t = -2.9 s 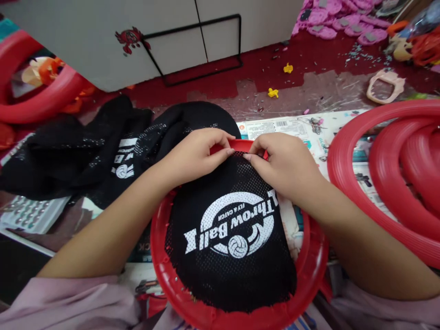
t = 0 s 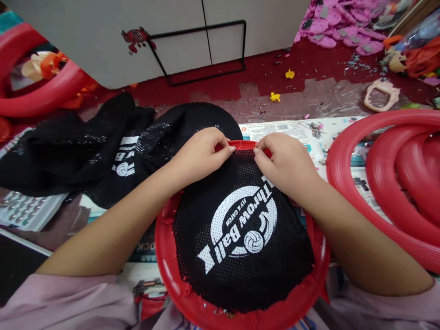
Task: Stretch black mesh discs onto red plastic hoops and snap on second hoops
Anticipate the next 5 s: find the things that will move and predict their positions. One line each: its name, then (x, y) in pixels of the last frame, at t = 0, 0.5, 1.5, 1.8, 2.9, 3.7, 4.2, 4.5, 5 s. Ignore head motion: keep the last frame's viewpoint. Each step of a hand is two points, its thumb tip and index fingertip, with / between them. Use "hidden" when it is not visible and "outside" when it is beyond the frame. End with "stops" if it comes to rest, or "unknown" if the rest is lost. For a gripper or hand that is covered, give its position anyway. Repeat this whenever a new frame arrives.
left hand: (234, 148)/(226, 154) (233, 150)/(225, 157) (230, 151)/(226, 156) (230, 150)/(225, 156) (224, 155)/(231, 139) (231, 154)/(225, 161) (230, 153)/(225, 160) (233, 154)/(228, 160) (235, 151)/(240, 149)
right hand: (261, 150)/(257, 156) (262, 150)/(259, 157) (262, 147)/(260, 153) (259, 144)/(259, 150) (260, 162)/(269, 170) (250, 170)/(259, 173) (255, 166)/(258, 169) (259, 164)/(262, 169) (259, 159)/(262, 164)

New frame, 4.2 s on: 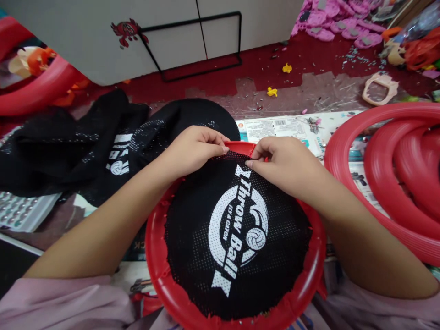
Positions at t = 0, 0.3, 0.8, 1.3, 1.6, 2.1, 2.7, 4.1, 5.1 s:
left hand: (226, 150)/(221, 157) (229, 151)/(223, 157) (231, 148)/(236, 146) (239, 154)/(234, 157) (234, 151)/(230, 156) (218, 149)/(213, 152) (234, 151)/(228, 157) (229, 154)/(240, 147) unknown
right hand: (251, 162)/(255, 166) (255, 160)/(258, 166) (255, 155)/(258, 161) (252, 151)/(253, 158) (254, 152)/(254, 155) (255, 172)/(260, 180) (255, 156)/(262, 160) (260, 153)/(262, 160) (263, 159)/(260, 165)

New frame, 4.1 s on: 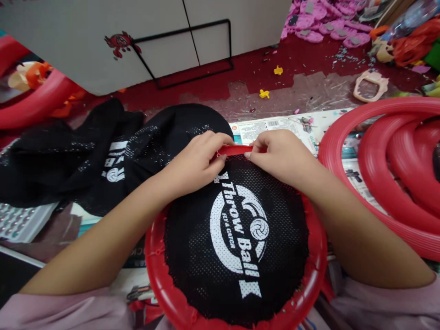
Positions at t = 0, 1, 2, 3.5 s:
right hand: (254, 154)/(256, 161) (256, 160)/(255, 166) (251, 155)/(254, 158) (262, 147)/(259, 153)

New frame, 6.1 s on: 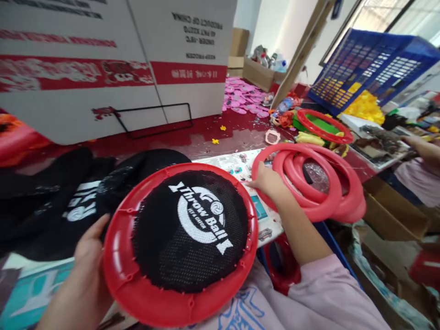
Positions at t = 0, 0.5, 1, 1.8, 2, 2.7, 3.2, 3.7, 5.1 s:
red plastic hoop: hidden hidden (49, 157) (31, 143) (8, 147) outside (1, 153) outside outside
black mesh disc with logo: hidden hidden (69, 149) (43, 135) (20, 139) outside outside hidden hidden
red plastic hoop: (296, 182) (283, 73) hidden hidden hidden hidden hidden hidden hidden
right hand: (247, 185)/(257, 169) (330, 39)/(300, 18) (113, 162)/(132, 91) (121, 176)/(95, 114) (116, 187)/(74, 126) unknown

